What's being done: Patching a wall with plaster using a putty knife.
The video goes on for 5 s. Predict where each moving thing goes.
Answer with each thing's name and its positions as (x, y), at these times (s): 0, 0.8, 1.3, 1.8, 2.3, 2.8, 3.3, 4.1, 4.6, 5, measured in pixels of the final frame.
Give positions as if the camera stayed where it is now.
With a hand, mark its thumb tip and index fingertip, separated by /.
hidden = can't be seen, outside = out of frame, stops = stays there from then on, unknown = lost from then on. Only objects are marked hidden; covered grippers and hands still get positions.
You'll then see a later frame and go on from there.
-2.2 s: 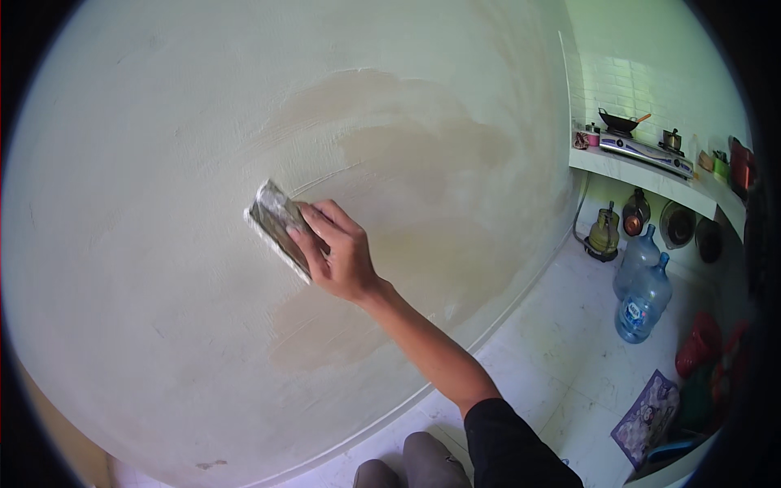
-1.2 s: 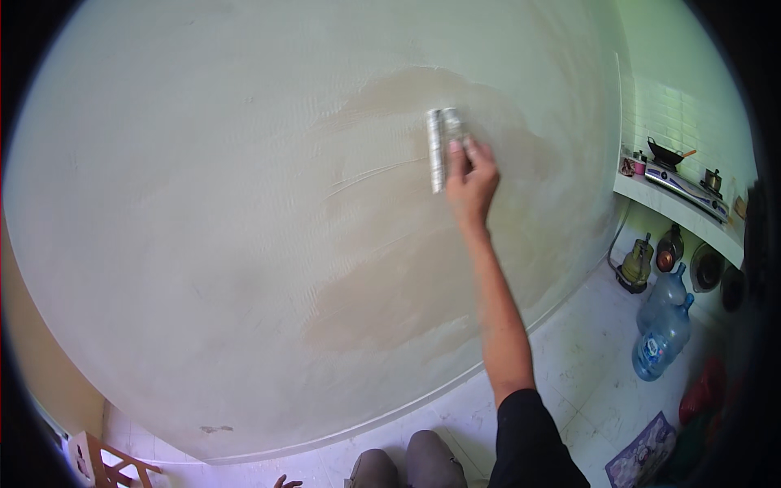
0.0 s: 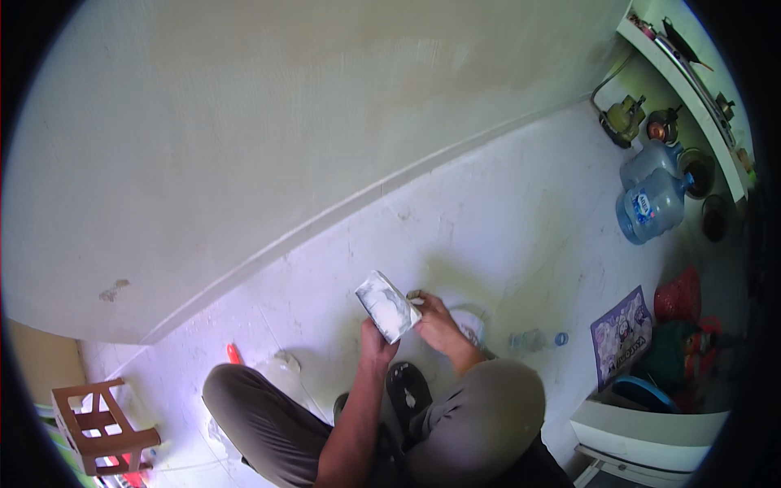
rectangular plastering trowel: (388, 306) (415, 330) (428, 333) (425, 328) (413, 322) (447, 327) (449, 322) (456, 274) (472, 219) (483, 144)
metal putty knife: hidden (486, 335) (479, 345) (472, 336) (475, 339) (469, 343) (483, 343) hidden hidden (470, 331)
left hand: (382, 303)/(392, 291) (409, 322)/(424, 314) (416, 326)/(432, 321) (412, 321)/(428, 316) (401, 313)/(415, 306) (439, 325)/(453, 320) (438, 320)/(452, 313) (440, 279)/(444, 261) (455, 235)/(454, 216) (387, 243)/(380, 219)
right hand: (414, 303)/(411, 295) (492, 340)/(504, 340) (485, 349)/(492, 348) (477, 337)/(478, 335) (486, 345)/(484, 342) (482, 358)/(490, 348) (487, 361)/(497, 353) (456, 308)/(468, 279) (464, 238)/(468, 224) (491, 144)/(488, 133)

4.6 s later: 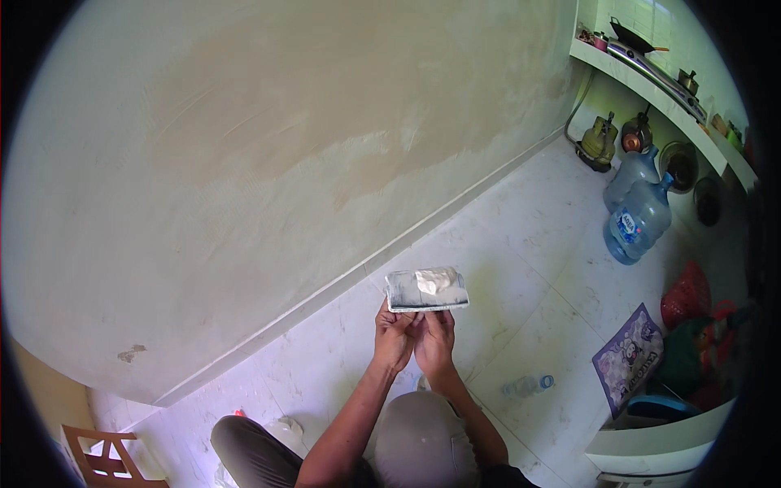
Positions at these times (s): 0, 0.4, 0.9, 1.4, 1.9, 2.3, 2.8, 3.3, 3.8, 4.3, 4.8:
rectangular plastering trowel: (426, 289) (436, 218) (420, 151) (337, 172) (226, 238) (367, 228) (391, 167) (245, 253) (424, 167) (370, 179) (251, 245)
left hand: (411, 306)/(408, 290) (356, 319)/(350, 299) (245, 356)/(220, 330) (223, 378)/(196, 348) (217, 381)/(191, 351) (212, 371)/(187, 346) (209, 366)/(184, 345) (222, 363)/(198, 338) (210, 364)/(188, 342) (204, 373)/(181, 350) (196, 385)/(175, 358)
right hand: (423, 307)/(425, 294) (441, 217)/(441, 206) (429, 146)/(425, 142) (344, 168)/(347, 163) (238, 242)/(234, 234) (373, 228)/(370, 216) (392, 167)/(400, 165) (263, 255)/(266, 242) (428, 166)/(427, 160) (373, 180)/(377, 174) (258, 254)/(264, 241)

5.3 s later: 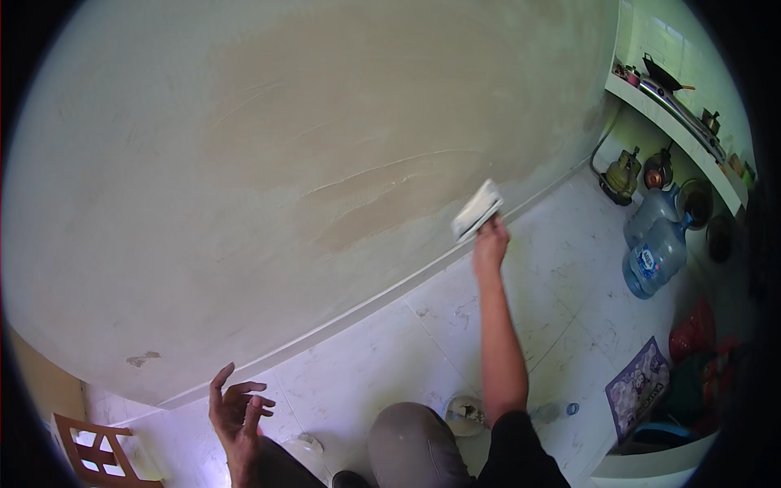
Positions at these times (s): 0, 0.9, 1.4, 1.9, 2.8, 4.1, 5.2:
rectangular plastering trowel: (477, 211) (454, 177) (299, 234) (478, 173) (325, 283) (433, 167) (422, 172)
left hand: (256, 393)/(229, 364) (250, 399)/(222, 369) (244, 410)/(216, 376) (250, 399)/(224, 370) (266, 392)/(253, 369) (271, 384)/(258, 365) (254, 397)/(240, 376)
right hand: (483, 209)/(481, 198) (460, 176)/(463, 171) (306, 246)/(315, 232) (482, 172)/(486, 167) (339, 278)/(329, 262) (442, 181)/(441, 163) (430, 170)/(439, 160)

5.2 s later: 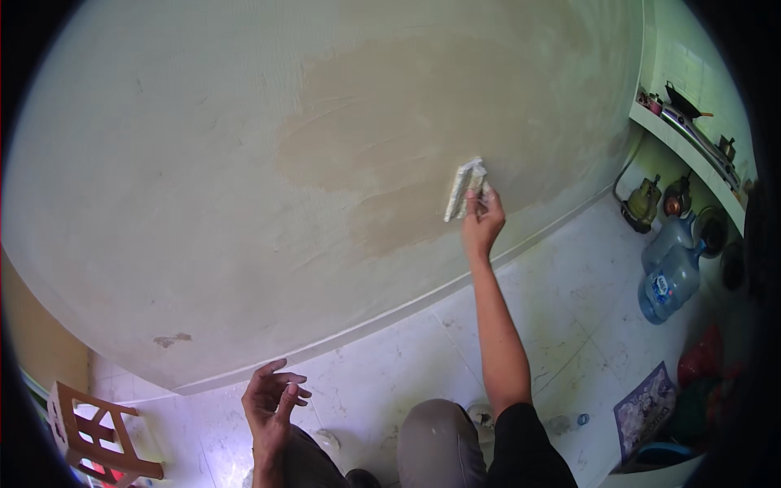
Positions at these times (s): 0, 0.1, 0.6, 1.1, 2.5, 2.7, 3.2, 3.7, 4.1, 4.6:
rectangular plastering trowel: (465, 189) (435, 195) (413, 229) (513, 172) (391, 199) (304, 239) (434, 323) (447, 383) (433, 408) (449, 418)
metal putty knife: (483, 418) (483, 418) (483, 418) (483, 418) hidden hidden hidden hidden (499, 425) (503, 427)
left hand: (295, 381)/(283, 360) (295, 384)/(283, 363) (298, 379)/(287, 358) (308, 368)/(295, 350) (294, 386)/(282, 364) (294, 387)/(284, 366) (414, 383)/(400, 360) (433, 389)/(439, 380) (419, 409)/(429, 399) (439, 415)/(452, 409)
right hand: (473, 187)/(481, 180) (439, 198)/(449, 189) (422, 236)/(429, 225) (517, 180)/(522, 169) (398, 204)/(411, 192) (316, 254)/(321, 239) (443, 331)/(431, 322) (455, 401)/(458, 385) (499, 437)/(513, 425) (508, 430)/(518, 430)

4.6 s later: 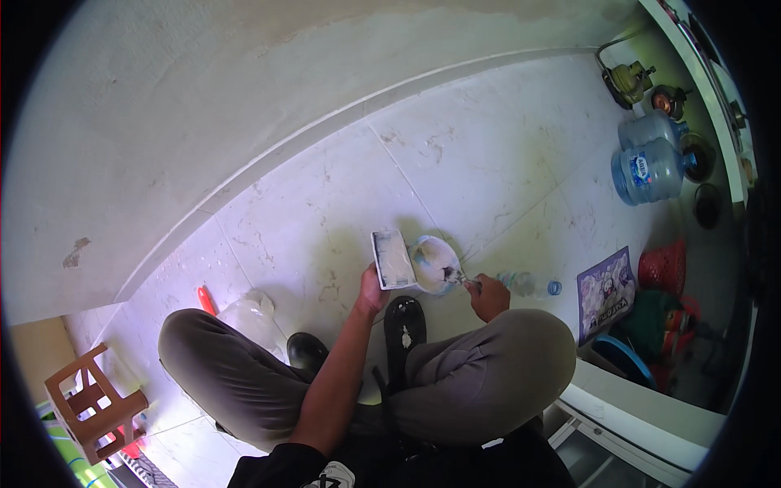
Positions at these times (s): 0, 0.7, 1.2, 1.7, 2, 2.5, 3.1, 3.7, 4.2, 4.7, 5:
rectangular plastering trowel: (393, 259) (391, 255) (389, 256) (386, 265) (389, 266) (378, 261) (417, 245) (429, 249) (393, 238) (401, 230) (406, 234)
metal putty knife: (458, 277) (437, 266) (455, 272) (432, 283) (431, 273) (439, 279) (480, 287) (457, 289) (455, 291) (446, 293) (445, 286)
left hand: (380, 256)/(396, 247) (379, 250)/(396, 240) (377, 250)/(396, 242) (373, 255)/(391, 248) (372, 256)/(390, 249) (364, 251)/(379, 242) (405, 260)/(404, 242) (415, 271)/(415, 253) (384, 254)/(382, 235) (395, 244)/(390, 228) (401, 248)/(394, 229)
right hand: (463, 280)/(474, 280) (431, 279)/(435, 269) (463, 272)/(471, 268) (442, 282)/(446, 284) (440, 271)/(442, 273) (453, 279)/(453, 282) (488, 296)/(485, 289) (458, 302)/(467, 300) (452, 296)/(459, 286) (457, 293)/(462, 300) (455, 291)/(455, 299)

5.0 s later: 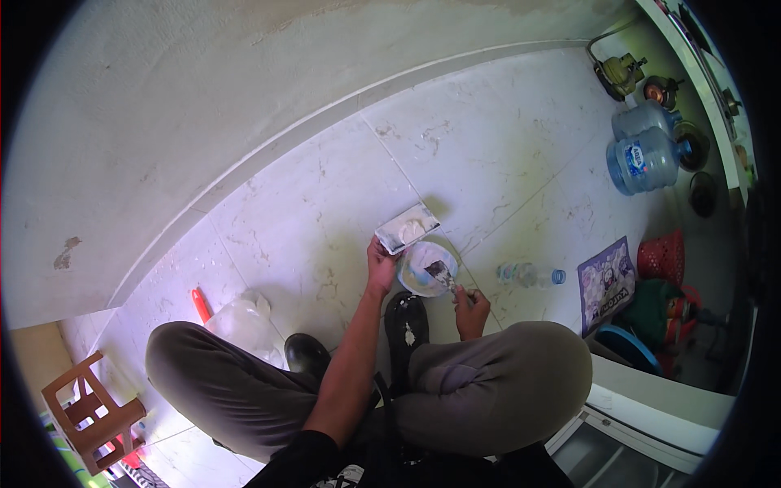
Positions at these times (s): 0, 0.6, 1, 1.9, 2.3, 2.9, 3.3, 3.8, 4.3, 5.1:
rectangular plastering trowel: (406, 228) (410, 232) (405, 230) (424, 233) (412, 224) (411, 223) (415, 227) (418, 231) (415, 231) (420, 223)
metal putty knife: (448, 279) (442, 254) (441, 258) (460, 278) (462, 261) (441, 258) (437, 268) (432, 271) (430, 269) (459, 253)
left hand: (402, 243)/(394, 223) (401, 250)/(395, 227) (398, 245)/(394, 225) (412, 247)/(411, 229) (401, 239)/(397, 220) (405, 238)/(399, 219) (409, 242)/(403, 223) (410, 245)/(405, 226) (409, 247)/(403, 225) (412, 241)/(407, 220)
right hand: (458, 285)/(459, 293) (455, 254)/(457, 253) (462, 256)/(462, 255) (461, 296)/(466, 291) (476, 258)/(478, 256) (437, 257)/(445, 247) (433, 272)/(439, 260) (428, 272)/(433, 263) (437, 255)/(437, 252) (465, 279)/(473, 267)

